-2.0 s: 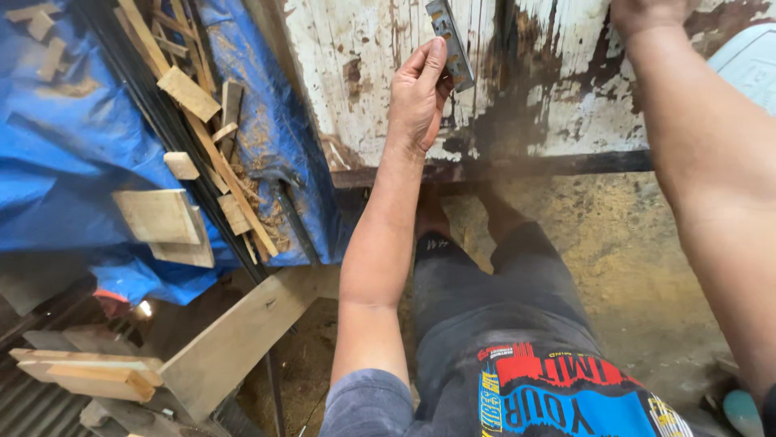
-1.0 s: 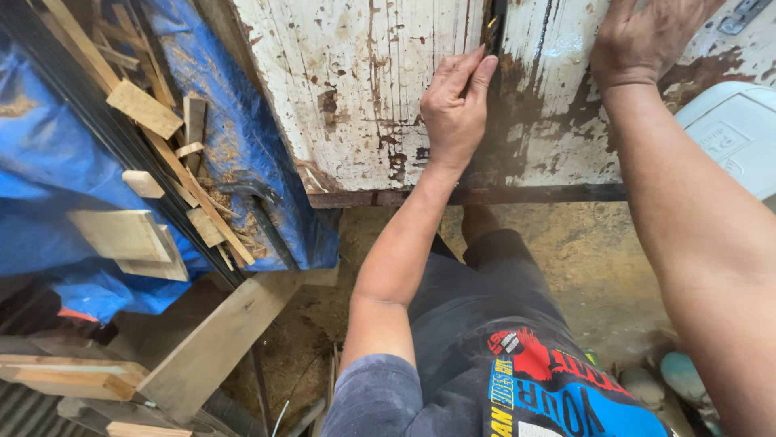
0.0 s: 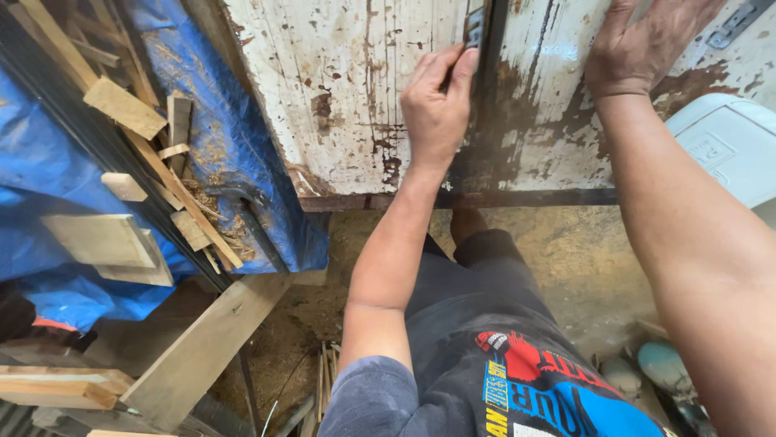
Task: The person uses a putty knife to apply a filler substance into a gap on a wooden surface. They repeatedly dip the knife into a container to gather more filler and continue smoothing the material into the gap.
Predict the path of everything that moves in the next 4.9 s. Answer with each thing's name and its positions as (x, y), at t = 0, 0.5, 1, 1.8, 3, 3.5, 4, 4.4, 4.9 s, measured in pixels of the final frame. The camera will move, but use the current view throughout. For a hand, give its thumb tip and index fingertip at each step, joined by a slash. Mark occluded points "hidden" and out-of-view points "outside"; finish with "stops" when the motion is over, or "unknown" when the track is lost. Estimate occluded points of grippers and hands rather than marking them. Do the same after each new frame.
slotted metal planer blade: (470, 44) (486, 46) (481, 41) (489, 38) (495, 40) (498, 41) (499, 44) (504, 32) (505, 32)
small yellow wooden block: (486, 24) (487, 24) (478, 31) (483, 29) (493, 25) (497, 26) (498, 26) (499, 22) (501, 61)
left hand: (475, 57)/(472, 51) (484, 62)/(480, 46) (481, 59)/(478, 48) (484, 61)/(479, 49) (494, 59)/(487, 41) (497, 57)/(493, 37) (497, 58)/(492, 38) (500, 56)/(497, 34) (501, 55)/(500, 35)
right hand: outside outside (622, 1)/outside outside outside (629, 1)/outside (631, 5)/outside stops

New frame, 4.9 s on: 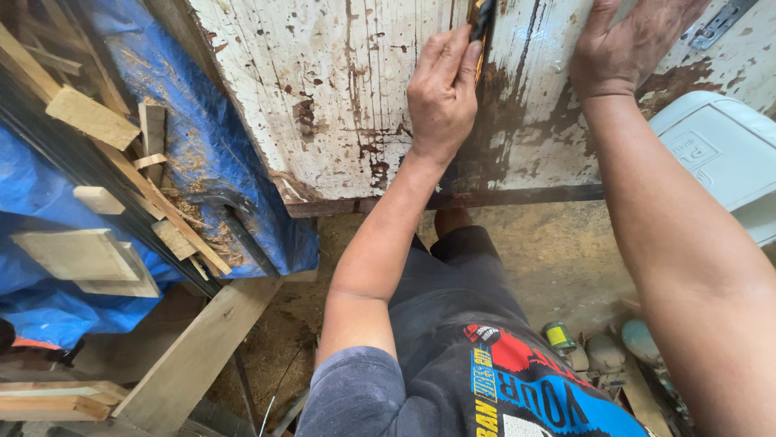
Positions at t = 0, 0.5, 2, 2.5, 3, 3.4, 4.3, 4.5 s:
slotted metal planer blade: (480, 29) (481, 23) hidden hidden hidden outside outside outside
left hand: (477, 53)/(476, 32) (477, 50)/(477, 30) outside (651, 162)/(643, 166) (686, 186)/(672, 182) outside/(767, 370) outside outside

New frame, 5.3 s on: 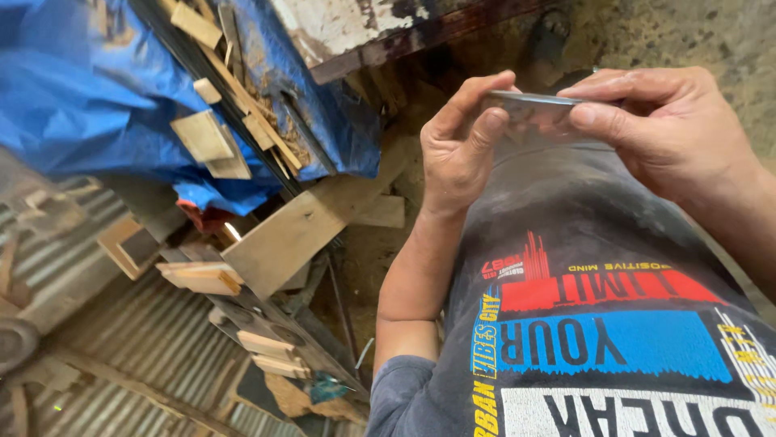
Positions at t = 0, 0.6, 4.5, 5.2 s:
slotted metal planer blade: (548, 100) outside outside outside
left hand: (502, 114)/(506, 82) (343, 4)/outside outside outside
right hand: (587, 110)/(569, 98) (365, 4)/outside outside unknown

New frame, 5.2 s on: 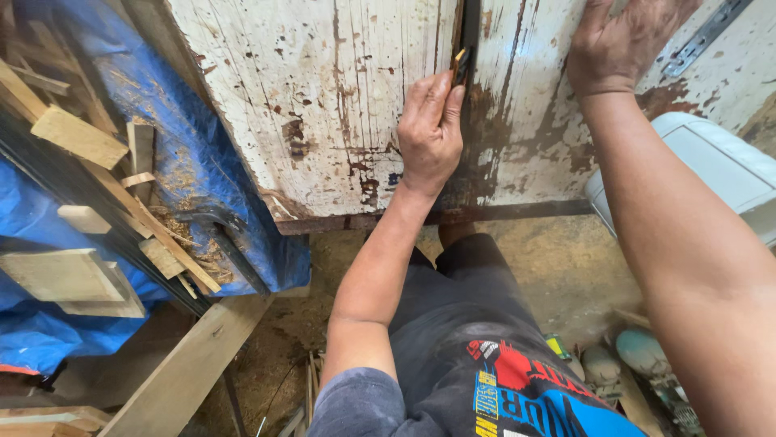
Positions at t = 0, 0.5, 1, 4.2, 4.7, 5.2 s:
slotted metal planer blade: (460, 75) (460, 74) (461, 65) (465, 65) (463, 48) outside
left hand: (459, 85)/(454, 68) (459, 82)/(457, 68) (460, 81)/(457, 64) (464, 69)/(462, 51) (462, 72)/(460, 55) (764, 237)/(772, 209)

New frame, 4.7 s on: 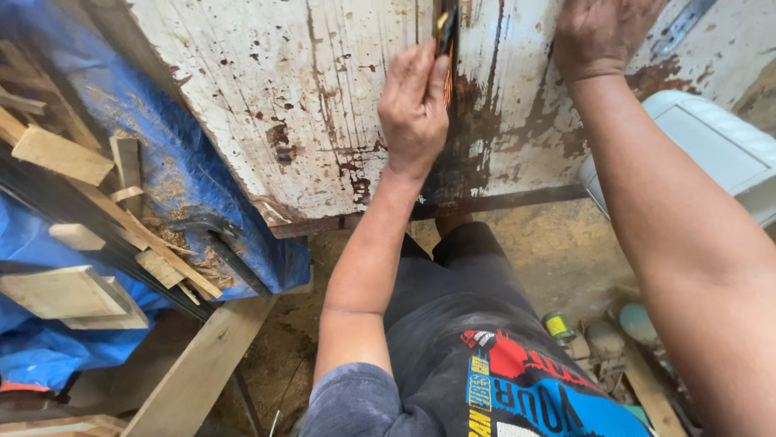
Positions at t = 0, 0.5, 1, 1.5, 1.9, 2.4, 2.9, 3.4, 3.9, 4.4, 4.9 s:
slotted metal planer blade: (445, 44) outside hidden hidden hidden outside outside outside outside outside outside
small yellow wooden block: (444, 55) hidden hidden hidden (696, 213) (738, 351) outside outside outside outside outside
left hand: (445, 68)/(442, 51) (761, 221)/(767, 191) (683, 174)/(674, 166) (677, 161)/(661, 153) (694, 225)/(674, 207) (753, 364)/(740, 348) outside outside outside outside outside

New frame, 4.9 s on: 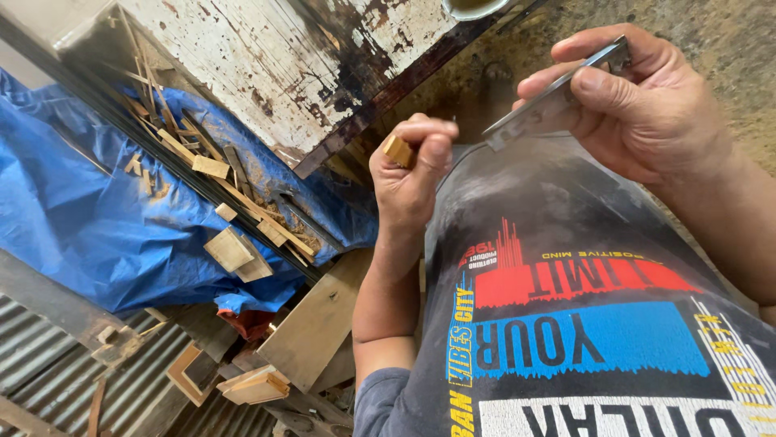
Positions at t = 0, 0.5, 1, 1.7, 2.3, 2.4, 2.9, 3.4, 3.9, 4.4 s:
slotted metal planer blade: (555, 93) (496, 159) (386, 231) (398, 268) (372, 265) (372, 265) (379, 255) (365, 248) (356, 248) (318, 202)
small yellow wooden block: (398, 151) (404, 151) (325, 217) (356, 261) (450, 310) (437, 298) (396, 290) (372, 270) (356, 251) (308, 203)
left hand: (446, 144)/(456, 121) (461, 150)/(459, 140) (351, 228)/(365, 223) (367, 267)/(381, 258) (443, 306)/(442, 297) (436, 299)/(434, 290) (393, 295)/(388, 285) (370, 275)/(358, 270) (356, 258)/(350, 251) (330, 207)/(324, 195)
right hand: (589, 80)/(573, 61) (554, 157)/(502, 138) (406, 240)/(393, 238) (399, 267)/(401, 274) (377, 267)/(369, 264) (375, 266)/(369, 264) (376, 250)/(378, 253) (374, 249)/(371, 252) (361, 250)/(356, 242) (325, 211)/(314, 203)

